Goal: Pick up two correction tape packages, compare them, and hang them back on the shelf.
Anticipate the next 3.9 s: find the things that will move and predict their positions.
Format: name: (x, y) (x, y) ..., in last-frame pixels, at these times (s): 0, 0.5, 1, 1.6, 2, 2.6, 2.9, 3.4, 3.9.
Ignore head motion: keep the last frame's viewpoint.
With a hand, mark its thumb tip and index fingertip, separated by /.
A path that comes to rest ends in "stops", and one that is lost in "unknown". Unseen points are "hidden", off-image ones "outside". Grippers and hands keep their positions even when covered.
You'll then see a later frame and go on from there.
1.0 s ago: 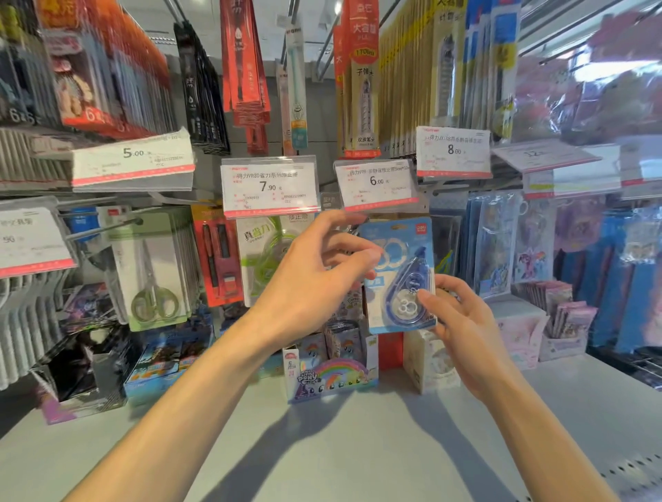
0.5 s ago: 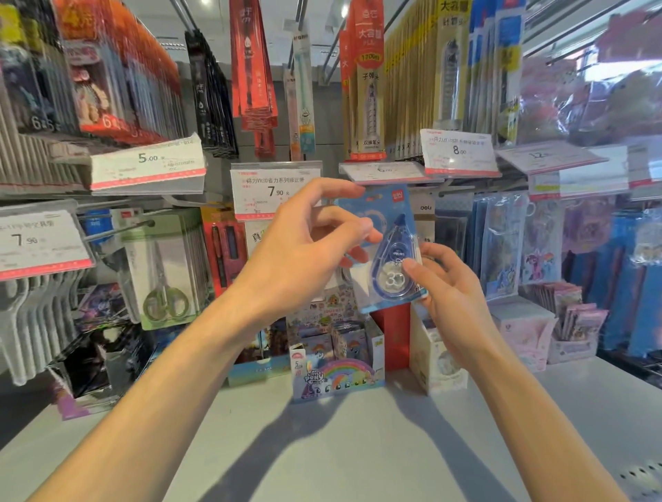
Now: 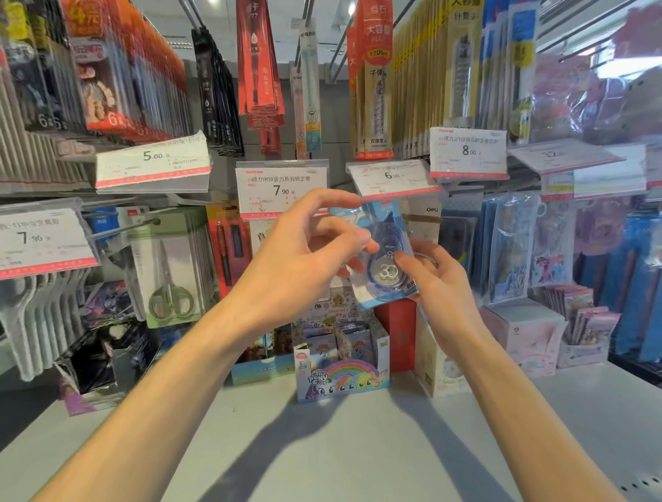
blue correction tape package: (379, 254) (359, 254) (359, 247) (355, 244) stops
green correction tape package: (263, 238) (289, 256) (286, 254) (282, 255) (288, 253) stops
beige 40m correction tape package: (424, 224) (424, 224) (424, 224) (424, 224) (424, 224) (424, 224) (402, 245) (415, 247) (409, 244)
left hand: (362, 234)/(363, 208) (279, 260)/(253, 244) (298, 253)/(256, 227) (294, 249)/(252, 219) (295, 249)/(250, 214) (301, 249)/(255, 219) (304, 249)/(263, 222) (308, 250)/(267, 220) (295, 260)/(260, 229)
right hand: (397, 253)/(402, 242) (369, 256)/(385, 247) (360, 256)/(375, 243) (352, 249)/(370, 236) (345, 250)/(364, 232) (414, 249)/(440, 231) (393, 250)/(411, 233) (419, 246)/(421, 241) (411, 257)/(414, 254)

